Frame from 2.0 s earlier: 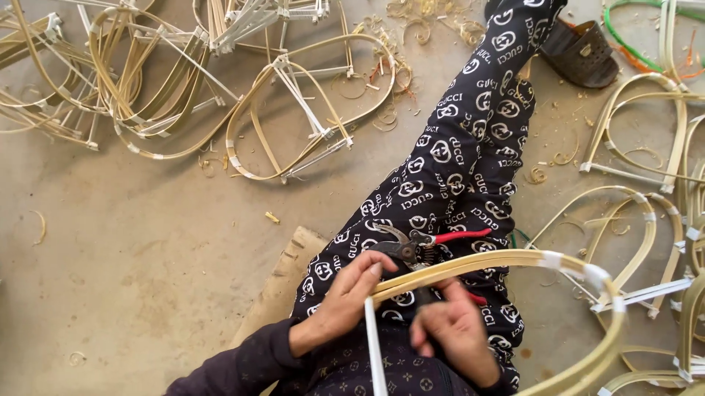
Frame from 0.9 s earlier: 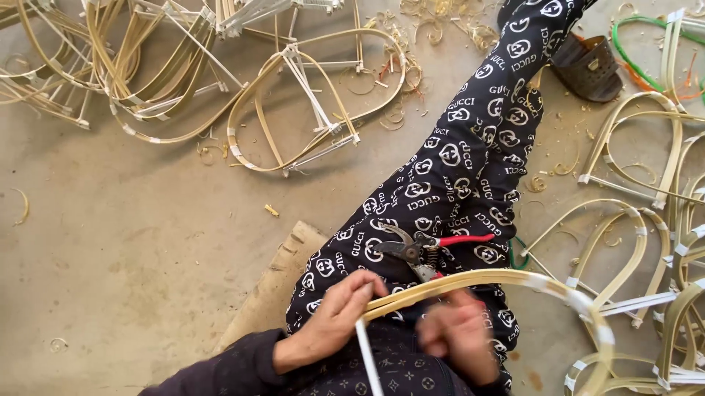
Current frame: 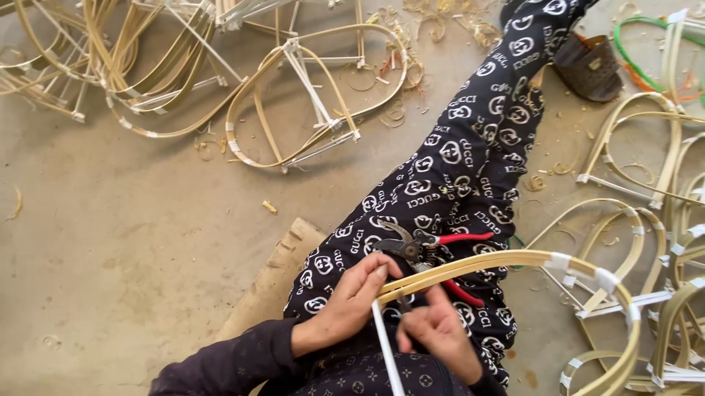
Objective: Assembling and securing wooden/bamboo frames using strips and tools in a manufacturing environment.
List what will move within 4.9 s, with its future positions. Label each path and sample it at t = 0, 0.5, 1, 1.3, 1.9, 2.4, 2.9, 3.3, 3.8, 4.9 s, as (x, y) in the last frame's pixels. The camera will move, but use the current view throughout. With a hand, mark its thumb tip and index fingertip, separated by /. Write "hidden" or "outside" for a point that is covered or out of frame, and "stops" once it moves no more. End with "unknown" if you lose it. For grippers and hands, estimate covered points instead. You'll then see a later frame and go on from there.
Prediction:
U-shaped bamboo frame with white crossbar: (507, 324) (488, 334) (469, 335) (468, 335) (499, 340) (488, 341) (485, 358) (486, 352) (431, 352) (429, 359)
knife with wooden handle: (405, 310) (447, 300) (461, 295) (464, 297) (403, 323) (406, 323) (393, 339) (400, 326) (426, 318) (410, 326)
left hand: (385, 270)/(396, 277) (377, 279)/(388, 286) (365, 286)/(377, 294) (376, 295)/(382, 311) (401, 286)/(415, 292) (388, 289)/(401, 295) (383, 307)/(397, 314) (386, 299)/(398, 305) (346, 311)/(359, 316) (341, 323)/(352, 330)
right hand: (414, 313)/(414, 275) (437, 307)/(432, 282) (449, 299)/(441, 278) (466, 297)/(460, 280) (405, 328)/(407, 285) (410, 326)/(410, 298) (403, 342)/(397, 315) (405, 334)/(403, 301) (425, 323)/(418, 307) (418, 333)/(411, 322)

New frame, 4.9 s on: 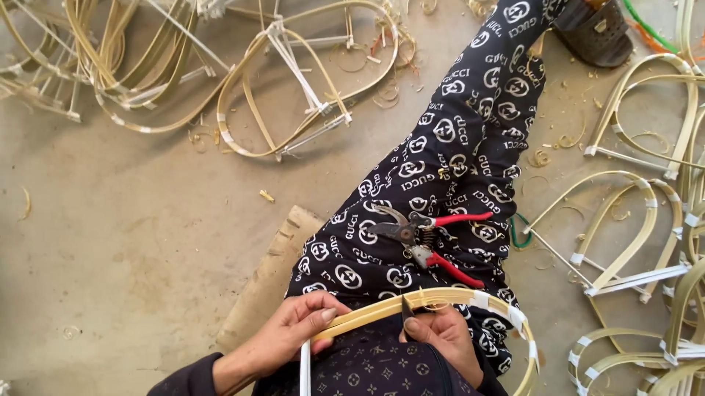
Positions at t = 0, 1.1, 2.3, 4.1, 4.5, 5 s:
U-shaped bamboo frame with white crossbar: (424, 346) (402, 348) (393, 305) (487, 202) (439, 217) (461, 281)
knife with wooden handle: (408, 315) (425, 314) hidden (459, 186) (454, 322) (415, 297)
left hand: (335, 313)/(348, 319) (313, 332)/(331, 332) (399, 277)/(416, 272) (388, 244)/(401, 236) (398, 265)/(414, 260) (413, 281)/(421, 284)
right hand: (415, 321)/(409, 310) (423, 319)/(416, 308) (413, 291)/(422, 262) (461, 197)/(447, 185) (450, 291)/(434, 285) (418, 309)/(420, 262)

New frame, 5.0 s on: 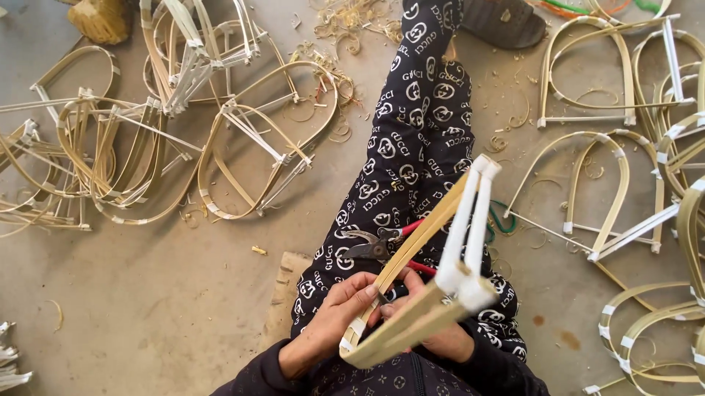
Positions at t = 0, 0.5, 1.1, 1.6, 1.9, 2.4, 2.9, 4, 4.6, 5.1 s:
U-shaped bamboo frame with white crossbar: (421, 275) (381, 301) (410, 323) (412, 295) (405, 317) (428, 309) (441, 313) (449, 317) (443, 317) (441, 319)
knife with wooden handle: (386, 303) (380, 308) (373, 314) (369, 313) (375, 313) (387, 311) (404, 305) (394, 305) (392, 304) (400, 299)
left hand: (375, 287)/(388, 288) (342, 315)/(352, 318) (354, 324)/(366, 325) (357, 306)/(372, 304) (338, 333)/(353, 333) (358, 313)/(374, 313) (361, 327)/(373, 316) (366, 322)/(384, 296) (360, 322)/(380, 304) (357, 323)/(378, 304)
right hand: (389, 313)/(385, 269) (422, 292)/(416, 264) (381, 315)/(373, 306) (373, 318)/(369, 296) (409, 298)/(404, 285) (387, 310)/(385, 278) (405, 307)/(399, 278) (394, 310)/(385, 294) (391, 308)/(386, 286) (398, 303)/(389, 292)

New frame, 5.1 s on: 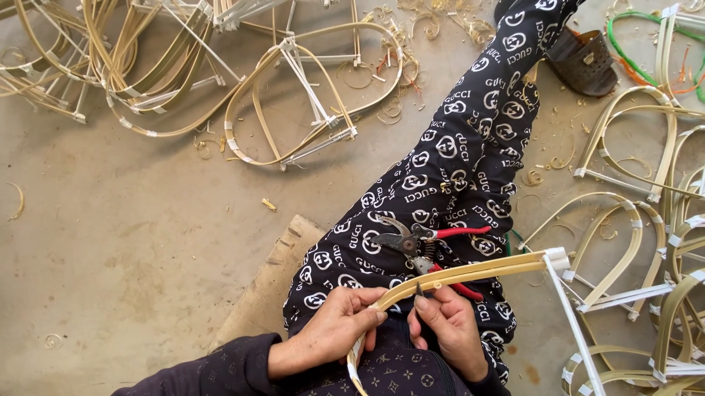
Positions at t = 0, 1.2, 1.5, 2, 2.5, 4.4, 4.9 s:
U-shaped bamboo frame with white crossbar: (471, 330) (424, 226) (485, 209) (497, 234) (435, 198) hidden hidden
U-shaped bamboo frame with white crossbar: (277, 106) (277, 106) (277, 106) (277, 106) (277, 106) (277, 106) (241, 43)
knife with wooden handle: (421, 297) (451, 325) (448, 308) (446, 306) (420, 283) (417, 254) (428, 253)
left hand: (382, 310)/(404, 296) (339, 237)/(347, 216) (378, 261)/(378, 219) (386, 280)/(392, 248) (334, 214)/(341, 191) (288, 136)/(289, 115) (234, 83)/(237, 57)
right hand: (419, 301)/(410, 287) (450, 260)/(446, 223) (465, 241)/(447, 227) (468, 239)/(455, 212) (521, 221)/(499, 201) unknown

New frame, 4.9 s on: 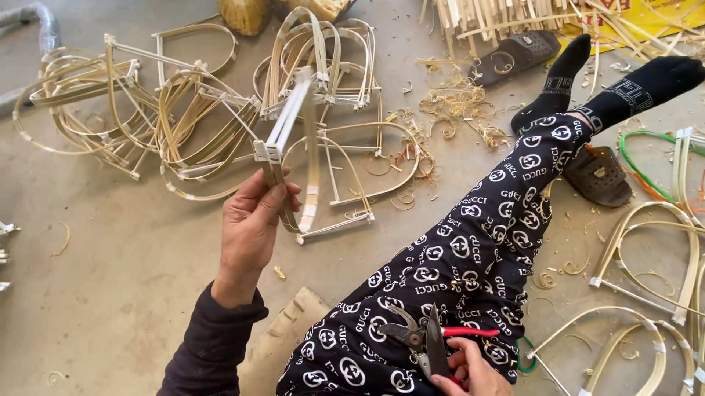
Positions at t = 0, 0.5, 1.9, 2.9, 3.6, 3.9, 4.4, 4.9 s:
U-shaped bamboo frame with white crossbar: (289, 154) (386, 195) (359, 325) (386, 366) (409, 385) (413, 387) outside outside
knife with wooden handle: (437, 352) (466, 345) (485, 304) stops
red-handled pruning shears: (425, 341) (425, 341) (425, 341) (425, 341) outside (505, 379) (466, 383) (460, 377)
thin white strip: hidden hidden (469, 370) (600, 214) stops
left hand: (278, 190)/(283, 168) (329, 206)/(337, 173) (433, 287)/(450, 285) (415, 316)/(428, 308) (425, 343)/(441, 337) (431, 345)/(446, 343) (437, 354)/(455, 348) (432, 353)/(448, 348)
right hand: (434, 379)/(451, 339) (467, 353)/(485, 320) (469, 382)/(468, 383) (444, 390)/(458, 329) (521, 373)/(541, 352) (490, 385)/(508, 347) outside/(489, 351) (462, 386)/(473, 349)

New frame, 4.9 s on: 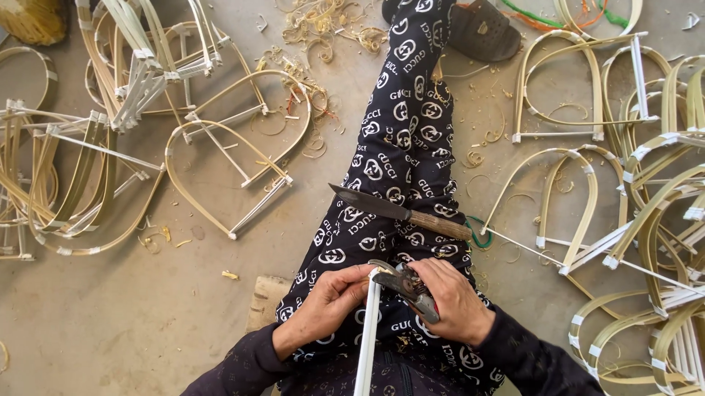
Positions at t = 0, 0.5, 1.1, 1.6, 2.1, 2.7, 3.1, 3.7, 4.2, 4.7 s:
U-shaped bamboo frame with white crossbar: (368, 332) (334, 270) (385, 319) (386, 318) (376, 322) (371, 330) (330, 262) (419, 245) hidden hidden
thin U-shaped bamboo frame with white crossbar: (225, 175) (225, 175) (225, 175) (225, 175) (225, 175) (225, 175) (225, 175) (225, 175) (225, 175) (213, 187)
red-handled pruning shears: (411, 289) (443, 250) (439, 257) (452, 267) (420, 287) (408, 285) (392, 280) stops
left hand: (371, 286)/(385, 272) (267, 251)/(264, 206) (396, 268)/(409, 249) (380, 266)/(390, 251) (377, 271)/(390, 252) (372, 279)/(387, 268) (274, 199)/(282, 174) (380, 302)/(403, 265) (244, 193)/(242, 168) (200, 156)/(205, 148)
right hand: (414, 296)/(410, 261) (416, 284)/(408, 243) (410, 283)/(414, 243) (436, 276)/(446, 234) (422, 303)/(424, 250) (420, 293)/(411, 264) (392, 327)/(401, 248) (439, 258)/(420, 247) (597, 251)/(588, 249) (392, 323)/(383, 256)

